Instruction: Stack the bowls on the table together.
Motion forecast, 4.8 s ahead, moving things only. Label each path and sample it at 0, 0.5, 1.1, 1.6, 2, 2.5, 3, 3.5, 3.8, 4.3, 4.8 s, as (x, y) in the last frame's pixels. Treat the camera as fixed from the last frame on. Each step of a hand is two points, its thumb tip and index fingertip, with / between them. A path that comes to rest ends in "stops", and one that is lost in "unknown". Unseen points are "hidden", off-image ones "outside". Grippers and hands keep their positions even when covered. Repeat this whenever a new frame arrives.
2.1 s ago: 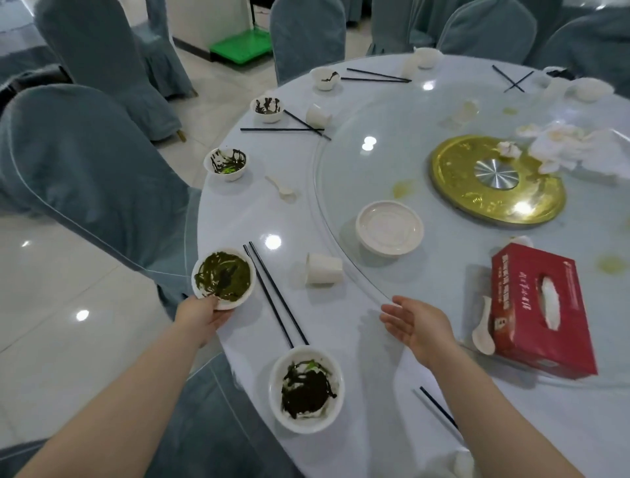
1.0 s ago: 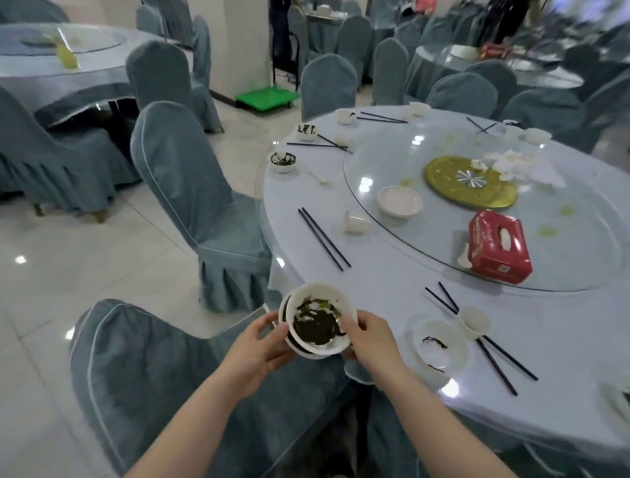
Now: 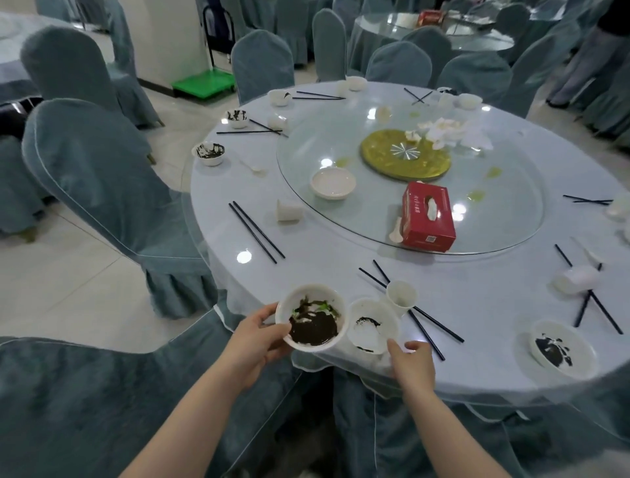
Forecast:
white bowl with dark sauce and green bits: (312, 318) (330, 342) (407, 436) (475, 382) (484, 371) (405, 361) (161, 387) outside hidden hidden hidden
white bowl with a thin sauce streak: (372, 326) (365, 346) hidden hidden hidden hidden hidden hidden hidden hidden hidden
white bowl with a dark sauce patch: (562, 350) (562, 350) (562, 350) (562, 350) (555, 349) (486, 322) (287, 311) outside outside outside outside
left hand: (292, 328)/(288, 307) (301, 344)/(307, 337) (365, 438)/(380, 435) (452, 401)/(462, 388) (474, 392)/(480, 375) (395, 393)/(396, 376) (90, 450)/(102, 406) outside outside outside outside
right hand: (389, 340)/(401, 346) (375, 352)/(377, 353) (460, 472)/(448, 467) (596, 442)/(587, 436) (577, 374)/(572, 392) (511, 360)/(515, 373) (301, 369)/(301, 396) outside outside outside outside

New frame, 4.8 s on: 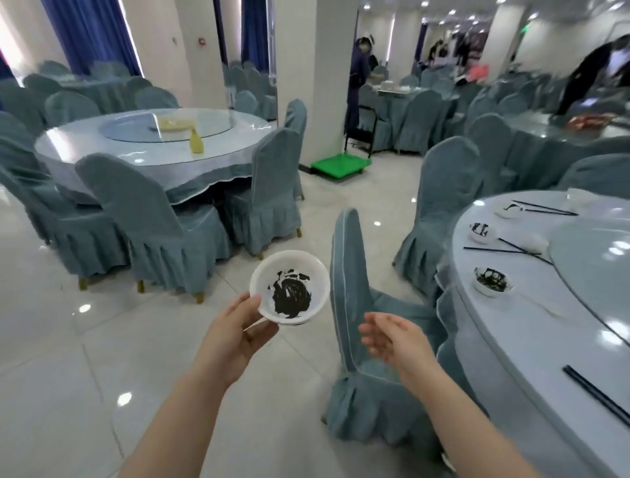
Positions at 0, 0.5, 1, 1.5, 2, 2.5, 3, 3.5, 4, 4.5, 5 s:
white bowl with a dark sauce patch: (289, 287) (367, 206) (405, 198) (429, 194) (414, 192) (378, 176) (292, 185) (249, 185) hidden hidden hidden
white bowl with dark streaks and bright greens: (491, 282) (491, 282) (491, 282) (494, 239) (485, 229) (438, 177) (311, 173) (249, 177) (273, 151) (320, 137) (379, 136)
white bowl with dark drips: (481, 233) (481, 233) (481, 233) (481, 233) (481, 233) (439, 185) (315, 181) hidden hidden hidden hidden
left hand: (262, 299)/(270, 292) (346, 207)/(353, 210) (387, 195)/(391, 199) (418, 190)/(416, 196) (402, 189)/(403, 192) (368, 180)/(369, 177) (284, 184)/(282, 179) (234, 176)/(235, 172) (263, 149)/(264, 146) (311, 139)/(315, 138) (371, 137)/(374, 138)
right hand: (375, 317)/(364, 319) (460, 287)/(453, 285) (490, 295)/(491, 303) (504, 250)/(502, 247) (490, 239)/(486, 241) (449, 184)/(445, 184) (326, 178)/(323, 174) (262, 176)/(261, 172) (284, 152)/(284, 151) (350, 151)/(346, 152) (411, 169)/(408, 168)

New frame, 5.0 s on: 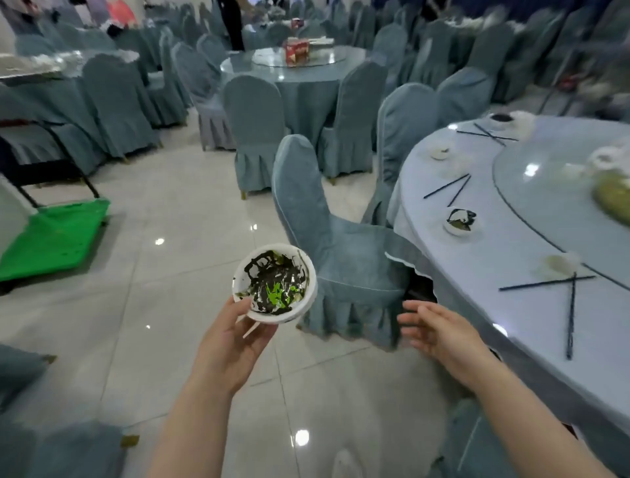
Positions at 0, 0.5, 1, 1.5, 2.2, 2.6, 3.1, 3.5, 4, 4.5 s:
white bowl with dark streaks and bright greens: (275, 282) (342, 193) (356, 144) (354, 133) (383, 128) (387, 126) hidden hidden hidden hidden
white bowl with olive and brown sauce: (461, 222) (461, 222) (462, 219) (443, 185) (403, 131) (393, 138) (399, 135) (390, 132) (388, 134) (374, 132)
white soup spoon: hidden hidden hidden hidden (437, 136) (437, 136) (437, 136) (437, 149) (422, 167) (422, 167)
left hand: (256, 301)/(258, 291) (330, 204)/(331, 203) (344, 151)/(347, 149) (343, 140)/(345, 138) (373, 133)/(374, 132) (385, 129)/(385, 131) (390, 136)/(392, 130) (383, 132)/(384, 131) (382, 132)/(381, 134) (368, 133)/(368, 131)
right hand: (417, 307)/(404, 307) (459, 241)/(451, 241) (457, 226)/(457, 231) (444, 192)/(444, 192) (409, 128)/(407, 129) (400, 137)/(400, 135) (425, 132)/(419, 137) (443, 147)/(440, 152) (430, 164)/(425, 161) (430, 152)/(427, 150)

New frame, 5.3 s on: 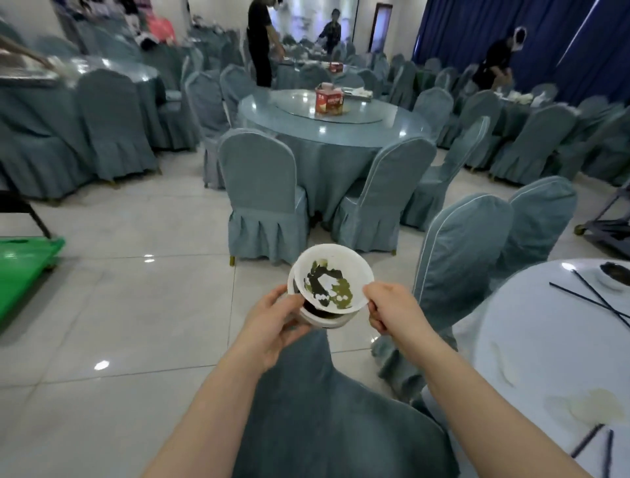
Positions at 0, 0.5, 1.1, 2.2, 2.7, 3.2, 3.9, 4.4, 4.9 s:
white bowl with olive and brown sauce: (317, 306) (116, 309) hidden hidden hidden hidden hidden hidden hidden
white bowl with green and dark flecks: (334, 279) (153, 278) (147, 202) (372, 135) (475, 132) (558, 159) (624, 185) (627, 171) outside
white bowl coated with black sauce: (615, 275) (615, 275) (615, 275) (615, 275) (615, 275) (615, 275) outside outside outside
left hand: (305, 296)/(304, 284) (93, 285)/(107, 280) (119, 197)/(128, 195) (357, 127)/(360, 130) (460, 122)/(461, 128) (545, 146)/(546, 153) (615, 173)/(615, 178) (622, 163)/(624, 167) outside
right hand: (366, 294)/(371, 303) (159, 289)/(164, 287) (159, 195)/(161, 201) (411, 157)/(404, 158) (499, 166)/(495, 167) (564, 209)/(561, 213) (610, 257)/(603, 251) outside/(622, 169) outside

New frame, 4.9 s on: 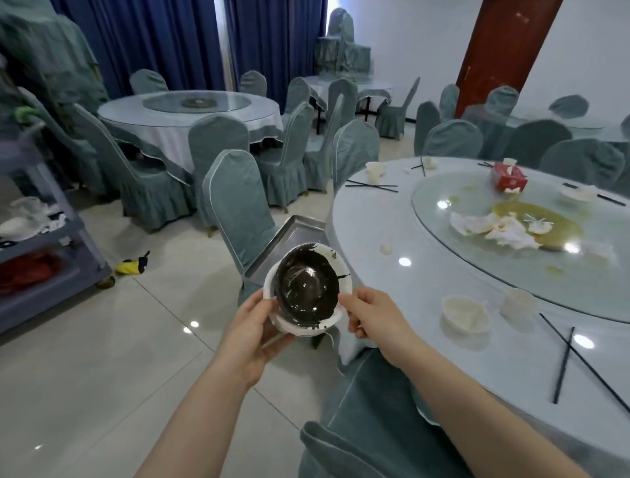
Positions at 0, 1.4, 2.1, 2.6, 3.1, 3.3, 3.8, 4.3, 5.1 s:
white bowl coated with black sauce: (310, 286) (339, 225) (396, 218) (400, 223) (381, 225) (359, 213) (266, 178) hidden hidden
clean white bowl: (466, 315) (466, 315) (466, 315) (460, 317) (410, 228) (373, 199) (278, 171) (209, 154) (168, 110)
white soup spoon: (471, 317) (471, 317) (472, 296) (444, 291) (444, 291) (444, 291) (444, 291) hidden hidden
left hand: (280, 301)/(282, 291) (323, 220)/(329, 216) (385, 212)/(389, 208) (389, 217)/(392, 217) (371, 218)/(375, 217) (356, 206)/(360, 203) (263, 169)/(268, 169) (195, 152)/(199, 149) (157, 110)/(159, 110)
right hand: (339, 293)/(347, 311) (408, 288)/(404, 292) (461, 286)/(459, 290) (473, 320)/(484, 325) (421, 237)/(418, 237) (387, 204)/(386, 208) (287, 180)/(283, 180) (219, 158)/(217, 156) (201, 106)/(199, 105)

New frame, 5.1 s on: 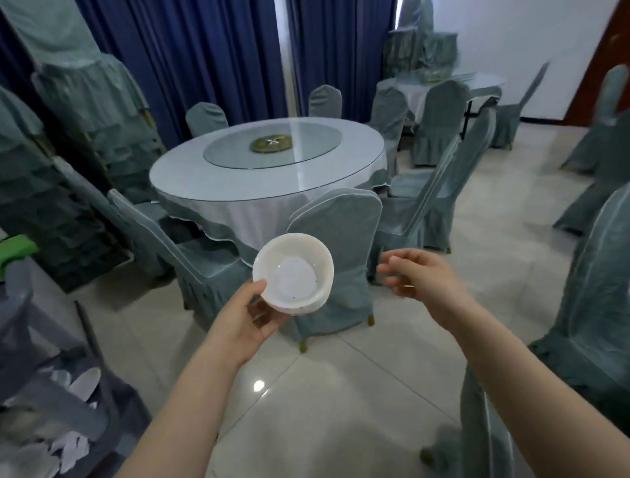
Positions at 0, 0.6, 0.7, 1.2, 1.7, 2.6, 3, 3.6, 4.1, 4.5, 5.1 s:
clean white bowl: (293, 273) (419, 145) (455, 129) (597, 97) outside outside outside outside hidden hidden hidden
left hand: (268, 284)/(273, 280) (401, 152)/(401, 154) (436, 137)/(437, 140) (575, 107)/(576, 111) outside outside outside outside outside outside outside
right hand: (389, 259)/(381, 258) (541, 192)/(532, 189) (582, 189)/(572, 186) outside outside outside outside outside outside outside outside

